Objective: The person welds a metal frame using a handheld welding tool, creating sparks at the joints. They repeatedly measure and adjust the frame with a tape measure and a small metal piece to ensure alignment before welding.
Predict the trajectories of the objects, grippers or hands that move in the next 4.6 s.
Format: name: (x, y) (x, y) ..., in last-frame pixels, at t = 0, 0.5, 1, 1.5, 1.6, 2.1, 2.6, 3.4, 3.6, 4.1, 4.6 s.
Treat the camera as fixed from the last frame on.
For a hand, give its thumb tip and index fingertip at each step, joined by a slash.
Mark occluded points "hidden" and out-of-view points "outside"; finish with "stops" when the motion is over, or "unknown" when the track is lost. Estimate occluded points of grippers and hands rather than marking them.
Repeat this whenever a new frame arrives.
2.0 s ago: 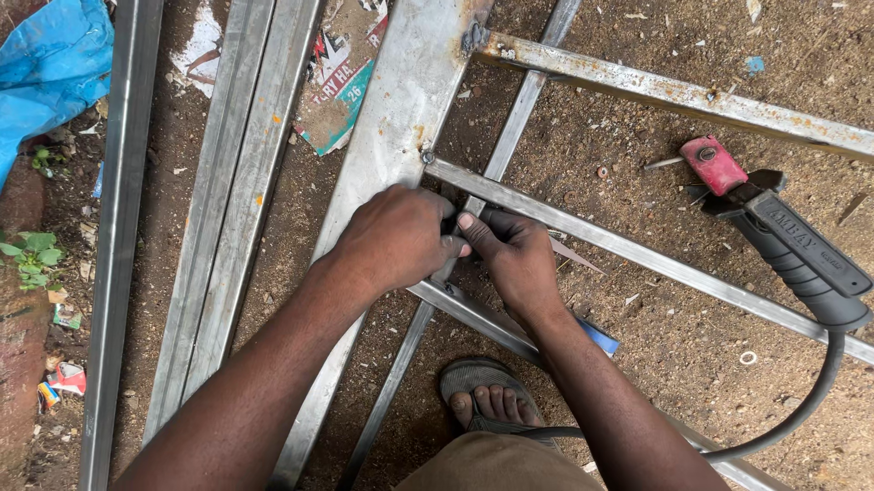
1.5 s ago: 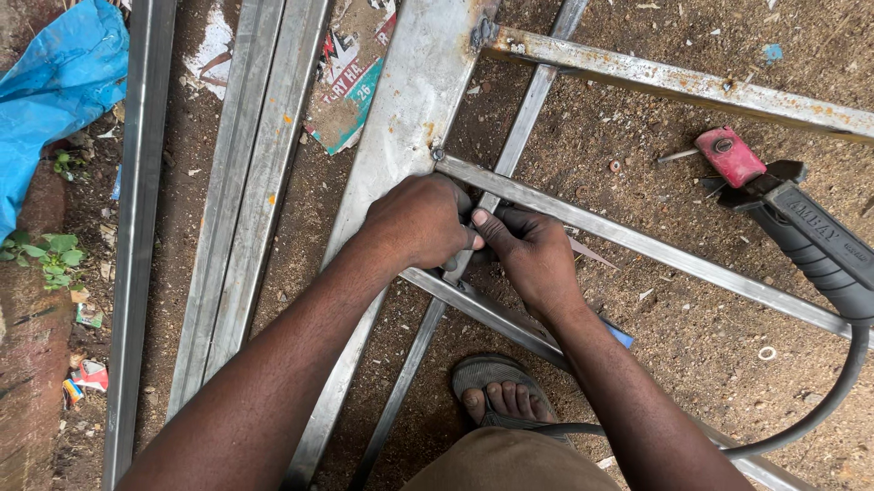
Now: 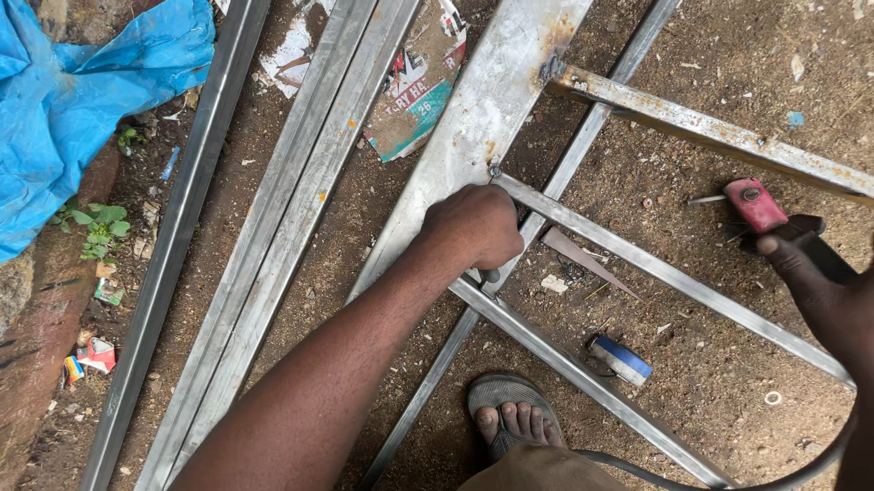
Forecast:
welding electrode holder with red head: (799, 245) (803, 258) (811, 362) (615, 381) (612, 380) (590, 378) (587, 377) (584, 381) (585, 382) (597, 383) (588, 374)
left hand: (499, 244)/(489, 237) (499, 243)/(488, 240) (514, 240)/(498, 245) (517, 241)/(504, 244) (516, 242)/(504, 245) (514, 241)/(502, 242) (516, 247)/(503, 240) (502, 241)/(487, 237) (503, 239)/(489, 232) (506, 242)/(493, 237) (508, 235)/(494, 230)
right hand: (765, 253)/(851, 223) (784, 301)/(792, 268) (793, 429)/(746, 361) (627, 426)/(645, 374) (618, 424)/(633, 367) (594, 424)/(617, 360) (590, 428)/(611, 360) (594, 423)/(606, 359) (592, 421)/(608, 361) (607, 427)/(620, 361) (590, 417)/(616, 357)

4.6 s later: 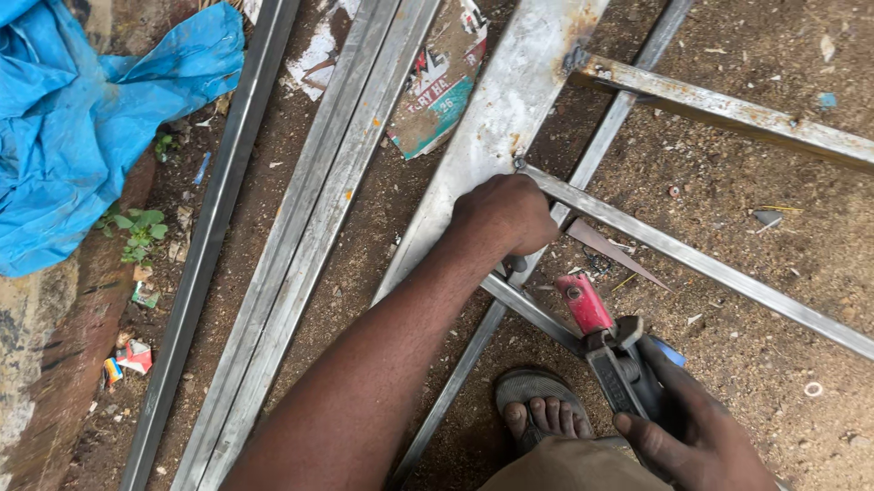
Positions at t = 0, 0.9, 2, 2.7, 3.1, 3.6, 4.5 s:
welding electrode holder with red head: (617, 371) (606, 366) (609, 360) (596, 368) (593, 367) (603, 369) (795, 229)
right hand: (620, 415)/(646, 354) (609, 411)/(633, 338) (610, 419)/(633, 333) (604, 418)/(626, 343) (603, 417)/(625, 344) (606, 421)/(618, 351) (807, 252)/(806, 202)

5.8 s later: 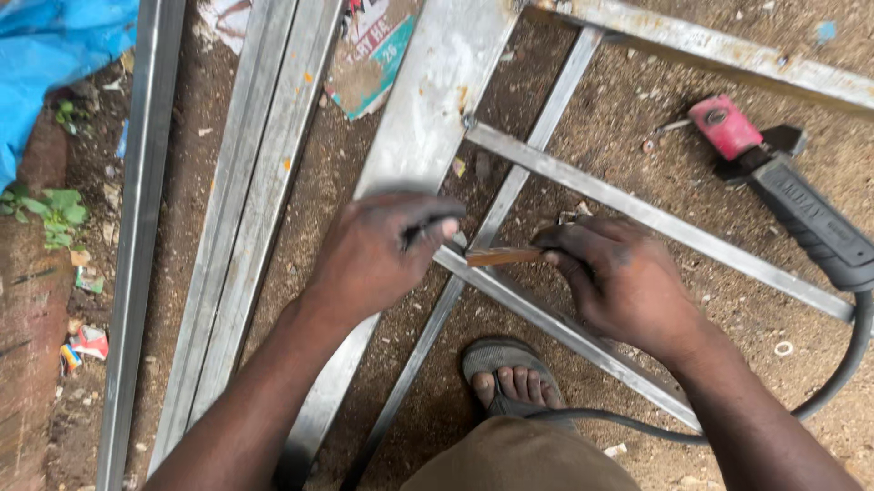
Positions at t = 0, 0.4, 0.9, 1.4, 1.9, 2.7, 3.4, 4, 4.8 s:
tapered rusty metal strip: (508, 255) (494, 223) (498, 254) (491, 256) (514, 237) (529, 179) (520, 172) (512, 168) (505, 163)
left hand: (463, 223)/(468, 201) (467, 240)/(460, 229) (467, 250)/(467, 232) (463, 257)/(463, 234) (513, 215)/(504, 186) (515, 194)/(497, 175) (520, 195)/(500, 170) (515, 194)/(485, 188) (517, 194)/(478, 192)
right hand: (552, 260)/(546, 242) (531, 213)/(530, 205) (514, 291)/(522, 271) (508, 286)/(511, 278) (510, 257)/(524, 231) (555, 191)/(565, 189) (549, 192)/(544, 185) (556, 202)/(535, 181) (552, 199)/(535, 168)

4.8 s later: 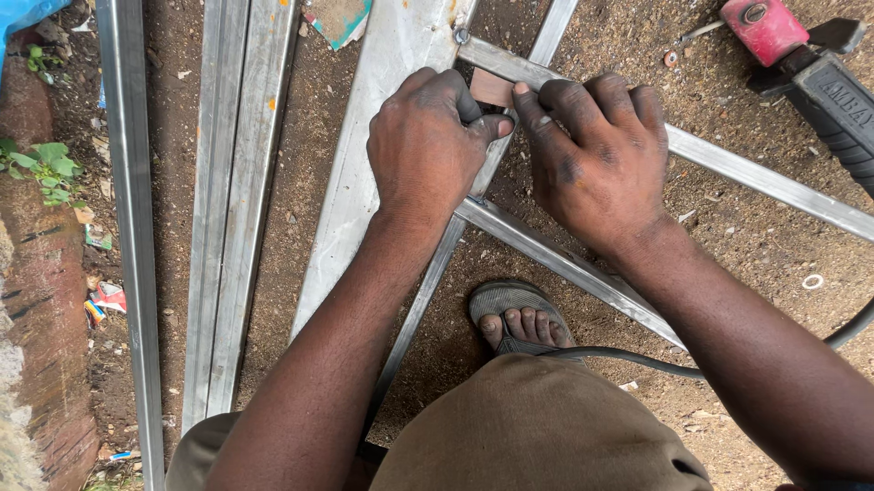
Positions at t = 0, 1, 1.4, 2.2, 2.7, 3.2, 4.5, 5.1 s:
blue and white tape measure: hidden hidden hidden hidden hidden (628, 251) (516, 202) (571, 212)
tapered rusty metal strip: (494, 90) (494, 90) (495, 92) (519, 109) (539, 161) (619, 152) stops
left hand: (511, 128)/(467, 128) (510, 128)/(468, 127) (510, 129)/(467, 133) (491, 131)/(476, 127) (495, 133)/(485, 129) (553, 257)/(533, 260) (558, 272)/(530, 234) (538, 286)/(525, 270)
right hand: (550, 129)/(529, 94) (538, 122)/(529, 107) (534, 122)/(531, 106) (544, 136)/(550, 127) (562, 191)/(584, 177) (613, 273)/(608, 226) (588, 236)/(577, 218) (541, 264)/(554, 171)

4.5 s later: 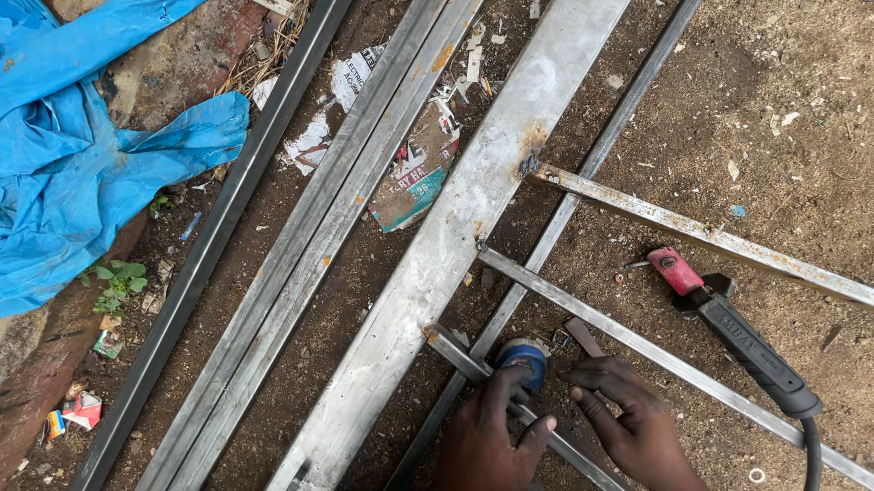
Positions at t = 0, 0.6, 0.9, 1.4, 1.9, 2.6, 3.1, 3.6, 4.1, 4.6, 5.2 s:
blue and white tape measure: (523, 361) (562, 377) (559, 402) (598, 408) (603, 404) (605, 396) (608, 398) (614, 394) (630, 369) (629, 368) (629, 412)
left hand: (551, 424)/(529, 388) (535, 433)/(524, 418) (533, 406)/(534, 401) (469, 349)/(458, 339) (398, 393)/(396, 388) (406, 387)/(400, 382) stops
right hand: (573, 398)/(566, 381) (537, 416)/(550, 342) (534, 420)/(544, 374) (568, 407)/(576, 401) (585, 393)/(595, 391) (589, 383)/(597, 379) (593, 377)/(604, 380) (598, 375)/(608, 381) (620, 352)/(628, 353) (625, 358)/(627, 347) (645, 361)/(624, 376)

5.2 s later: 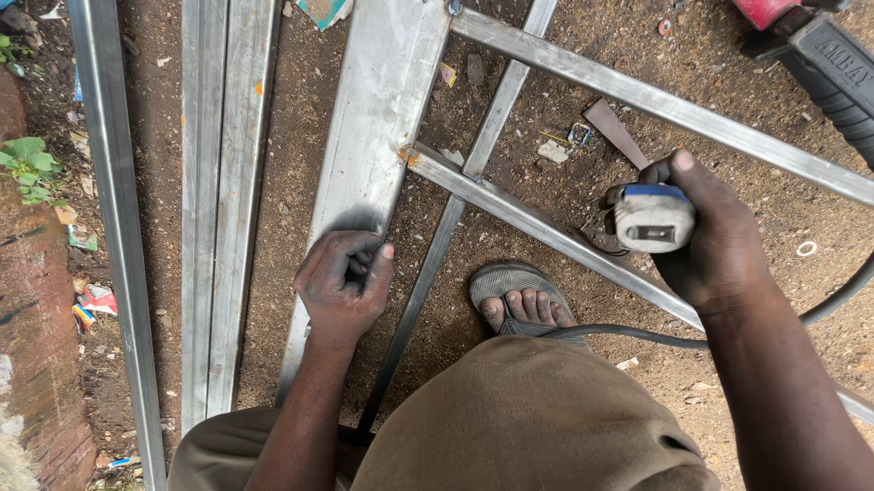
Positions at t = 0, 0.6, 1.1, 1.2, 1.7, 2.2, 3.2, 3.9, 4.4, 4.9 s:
blue and white tape measure: (653, 218) (626, 162) (560, 124) (576, 126) (594, 170) (563, 249) (686, 168) (691, 174) (664, 211) (624, 233)
left hand: (387, 246)/(376, 243) (389, 243)/(379, 240) (385, 245)/(378, 245) (385, 240)/(376, 239) (420, 242)/(412, 226) (409, 209)/(412, 223) (398, 242)/(388, 233) (402, 247)/(390, 235) (412, 184)/(391, 181) (498, 134)/(361, 23)
right hand: (677, 152)/(646, 178) (657, 147)/(638, 154) (588, 114)/(576, 114) (598, 108)/(591, 115) (571, 190)/(627, 115) (539, 280)/(549, 220) (686, 172)/(688, 170) (692, 171)/(691, 170) (629, 207)/(666, 171) (626, 175)/(646, 153)

